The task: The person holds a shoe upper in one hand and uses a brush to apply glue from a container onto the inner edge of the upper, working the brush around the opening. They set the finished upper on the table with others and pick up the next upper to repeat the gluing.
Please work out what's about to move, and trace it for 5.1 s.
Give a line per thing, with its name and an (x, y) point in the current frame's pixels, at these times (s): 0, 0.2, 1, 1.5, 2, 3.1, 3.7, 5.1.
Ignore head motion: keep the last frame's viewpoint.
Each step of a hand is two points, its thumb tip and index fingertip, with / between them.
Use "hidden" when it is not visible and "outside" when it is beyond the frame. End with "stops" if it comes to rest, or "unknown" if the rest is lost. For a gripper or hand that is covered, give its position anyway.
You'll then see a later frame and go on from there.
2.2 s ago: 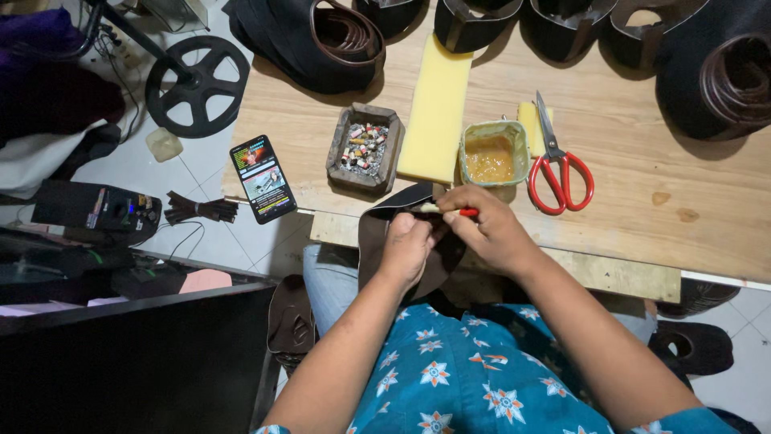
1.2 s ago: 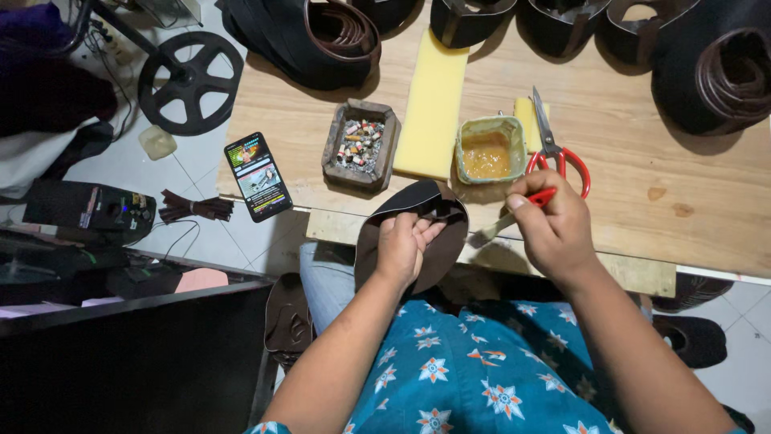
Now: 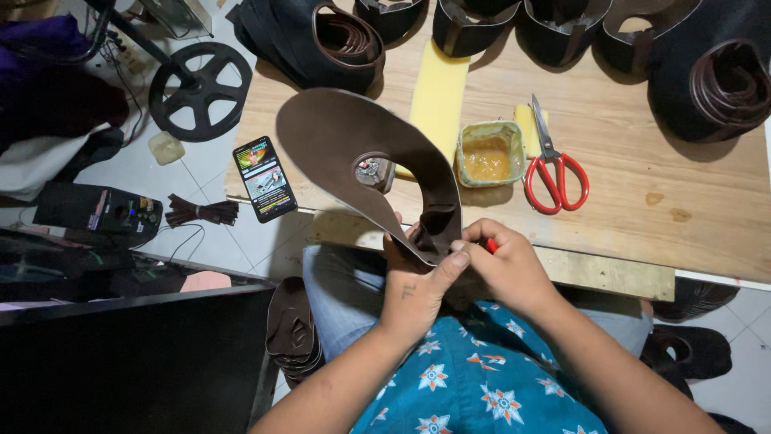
brown and black shoe upper: (379, 163) (399, 161) (432, 193) (415, 183) (433, 186) (439, 191) (443, 203) (409, 170)
red-handled glue brush: (484, 245) (506, 238) (472, 227) (519, 151) (556, 148) (469, 253) (450, 267) (547, 191)
left hand: (461, 254)/(426, 221) (440, 260)/(413, 225) (418, 272)/(422, 248) (397, 260)/(394, 237) (394, 249)/(384, 230) (405, 240)/(391, 230) (405, 236)/(392, 232) (374, 238)/(381, 231)
right hand: (457, 245)/(458, 246) (487, 241)/(473, 231) (473, 231)/(468, 222) (511, 156)/(518, 145) (549, 137)/(547, 129) (466, 258)/(469, 251) (455, 279)/(458, 263) (536, 204)/(537, 190)

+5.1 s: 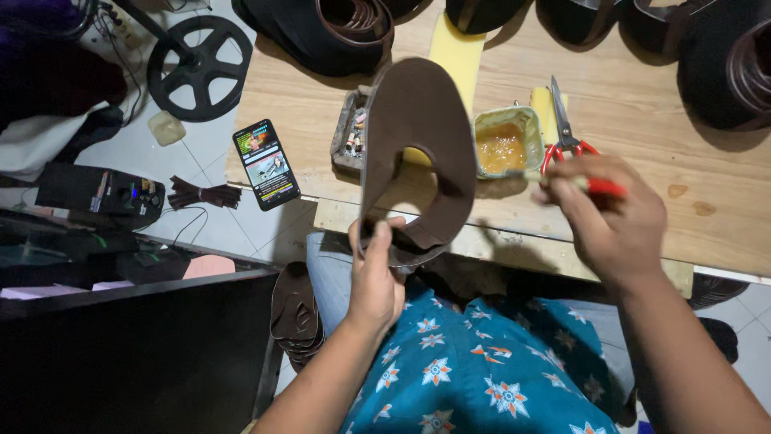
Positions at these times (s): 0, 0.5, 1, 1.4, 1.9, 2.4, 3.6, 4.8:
brown and black shoe upper: (418, 157) (391, 140) (452, 147) (406, 148) (395, 149) (429, 146) (424, 170) (399, 171)
red-handled glue brush: (569, 182) (560, 129) (448, 252) (589, 156) (572, 136) (441, 256) (458, 256) (468, 272)
left hand: (380, 228)/(388, 220) (356, 225)/(394, 210) (398, 232)/(399, 211) (378, 224)/(400, 207) (366, 227)/(385, 208) (362, 226)/(403, 211) (373, 238)/(420, 224) (375, 228)/(402, 220)
right hand: (556, 196)/(557, 181) (558, 141)/(566, 129) (454, 266)/(449, 252) (578, 166)/(574, 156) (568, 142)/(576, 135) (442, 272)/(440, 252) (463, 272)/(459, 260) (467, 289)/(468, 277)

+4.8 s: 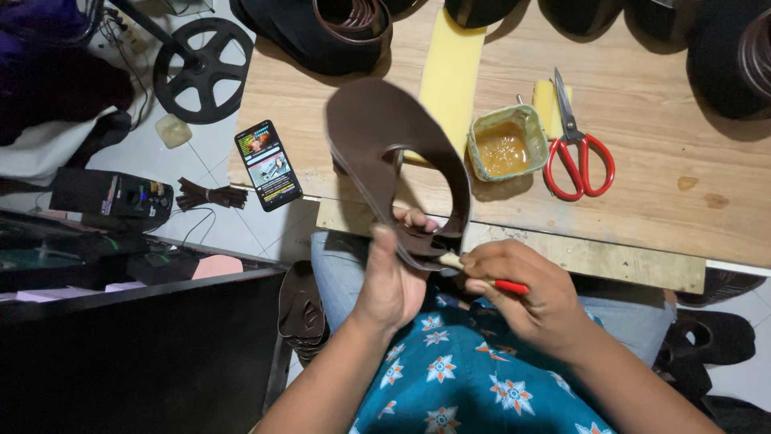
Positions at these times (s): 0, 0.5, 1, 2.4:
brown and black shoe upper: (400, 169) (450, 168) (410, 167) outside
red-handled glue brush: (472, 270) (505, 244) (695, 216) (597, 212)
left hand: (377, 227)/(405, 218) (452, 251)/(436, 216) (416, 247)/(402, 211) (575, 165)/(578, 178)
right hand: (472, 287)/(472, 275) (498, 253)/(500, 243) (704, 177)/(683, 169) (572, 229)/(631, 175)

